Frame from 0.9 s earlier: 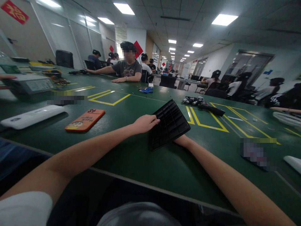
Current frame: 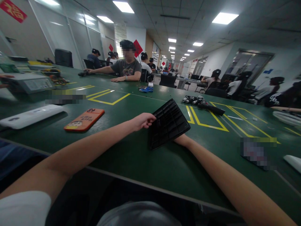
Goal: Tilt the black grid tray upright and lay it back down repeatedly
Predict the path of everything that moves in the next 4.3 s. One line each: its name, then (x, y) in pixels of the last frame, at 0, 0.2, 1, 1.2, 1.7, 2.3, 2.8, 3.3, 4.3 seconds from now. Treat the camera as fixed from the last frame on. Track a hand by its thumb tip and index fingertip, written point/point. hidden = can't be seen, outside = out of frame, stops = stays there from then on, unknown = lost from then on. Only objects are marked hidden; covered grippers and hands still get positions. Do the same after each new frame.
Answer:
black grid tray: (168, 123) (168, 123) (126, 107) (124, 107) (125, 107) (125, 107) (126, 107) (125, 106) (167, 118)
left hand: (157, 119)/(154, 120) (160, 129)/(159, 121) (127, 104)/(121, 106) (133, 105)/(135, 102) (155, 126)/(157, 122) (146, 121)/(144, 120) (129, 103)/(131, 105) (130, 107)/(122, 109) (159, 122)/(159, 118)
right hand: (164, 130)/(159, 119) (164, 131)/(160, 119) (193, 124)/(199, 117) (187, 120)/(192, 112) (178, 121)/(178, 114) (194, 124)/(197, 122) (194, 124)/(197, 122) (194, 124)/(197, 121) (162, 124)/(160, 117)

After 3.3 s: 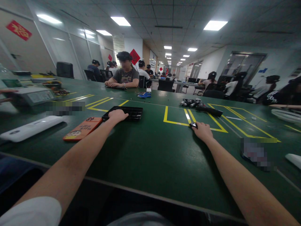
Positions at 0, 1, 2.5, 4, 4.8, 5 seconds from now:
black grid tray: (124, 114) (164, 123) (164, 124) (145, 110) (127, 111) (127, 111)
small black stapler-like tool: (197, 127) hidden hidden (182, 121) (197, 127) (197, 127)
left hand: (129, 114)/(121, 116) (158, 128)/(158, 123) (157, 122)/(155, 125) (143, 113)/(138, 113) (149, 121)/(154, 120) (155, 124)/(156, 121)
right hand: (193, 127)/(195, 125) (160, 130)/(158, 122) (161, 130)/(157, 126) (180, 123)/(181, 115) (161, 131)/(161, 126) (172, 124)/(171, 118)

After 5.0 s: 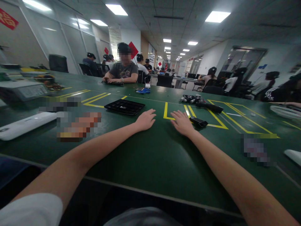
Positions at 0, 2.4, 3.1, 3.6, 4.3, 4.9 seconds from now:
black grid tray: (125, 107) (160, 112) (167, 120) stops
left hand: (155, 120)/(156, 117) (155, 116)/(151, 114) (156, 113)/(154, 114) (149, 113)/(150, 116) (159, 120)/(158, 121) (159, 119)/(158, 121)
right hand: (172, 120)/(171, 114) (167, 123)/(166, 117) (163, 126)/(160, 117) (163, 127)/(160, 117) (163, 126)/(159, 119) (163, 126)/(159, 119)

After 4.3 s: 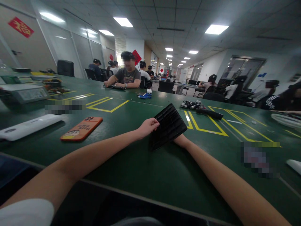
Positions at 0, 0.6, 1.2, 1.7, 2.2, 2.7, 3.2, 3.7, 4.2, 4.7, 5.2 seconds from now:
black grid tray: (167, 126) (167, 126) (168, 126) (168, 126) (167, 126) (167, 126) (133, 111) (126, 113) stops
small black stapler-like tool: hidden hidden hidden hidden hidden hidden (189, 126) (196, 129) (196, 129) (193, 127) (193, 128)
left hand: (159, 125)/(158, 126) (159, 125)/(158, 126) (159, 125)/(157, 127) (158, 127)/(159, 126) (152, 121)/(152, 121) (162, 131)/(160, 125) (134, 113)/(127, 113) (145, 122)/(152, 119) (162, 141)/(165, 139) (144, 125)/(145, 128) (126, 108)/(129, 110)
right hand: (163, 131)/(159, 124) (163, 131)/(159, 124) (164, 132)/(160, 125) (163, 132)/(160, 125) (164, 131)/(160, 123) (163, 133)/(159, 125) (187, 126)/(187, 118) (164, 131)/(164, 123) (181, 124)/(181, 118) (189, 126)/(191, 126) (188, 126)/(191, 125)

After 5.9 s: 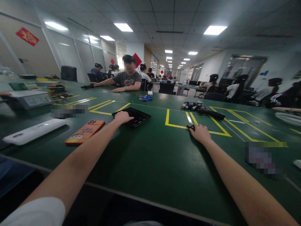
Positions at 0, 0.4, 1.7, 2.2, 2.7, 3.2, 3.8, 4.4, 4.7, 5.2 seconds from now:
black grid tray: (133, 117) (148, 115) (165, 130) stops
small black stapler-like tool: (194, 128) (181, 124) hidden hidden hidden hidden hidden hidden hidden hidden
left hand: (134, 118)/(126, 118) (144, 118)/(140, 117) (159, 124)/(153, 127) (162, 126)/(156, 129) (160, 124)/(156, 129) (160, 126)/(154, 132) (158, 127)/(155, 130) (159, 126)/(155, 131) (159, 128)/(156, 131) (155, 123)/(154, 125)
right hand: (190, 128)/(193, 126) (178, 126)/(178, 121) (163, 134)/(159, 125) (163, 134)/(158, 126) stops

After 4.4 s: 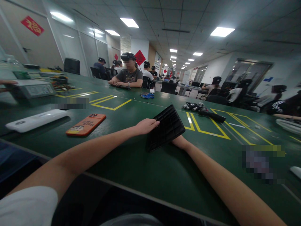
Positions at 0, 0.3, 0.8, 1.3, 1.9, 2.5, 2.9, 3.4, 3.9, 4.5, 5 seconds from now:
black grid tray: (166, 127) (165, 127) (166, 127) (166, 128) (127, 111) (125, 112) (125, 112) (125, 112) (126, 112) (145, 110) (164, 125)
small black stapler-like tool: hidden hidden hidden hidden (196, 128) (197, 130) (197, 130) (196, 129) (196, 129) (178, 126) hidden
left hand: (159, 124)/(155, 128) (159, 126)/(156, 128) (156, 120)/(154, 122) (159, 132)/(158, 125) (128, 112)/(121, 112) (150, 125)/(154, 124) (165, 142)/(166, 138) (147, 124)/(146, 124) (128, 107)/(125, 109) (142, 114)/(137, 112) (158, 129)/(157, 125)
right hand: (163, 133)/(158, 126) (163, 133)/(158, 126) (163, 132)/(158, 125) (162, 133)/(159, 125) (193, 128)/(197, 123) (160, 134)/(160, 128) (191, 127)/(194, 124) (192, 129)/(195, 127) (192, 129)/(195, 127) (176, 127)/(176, 121) (165, 132)/(164, 125)

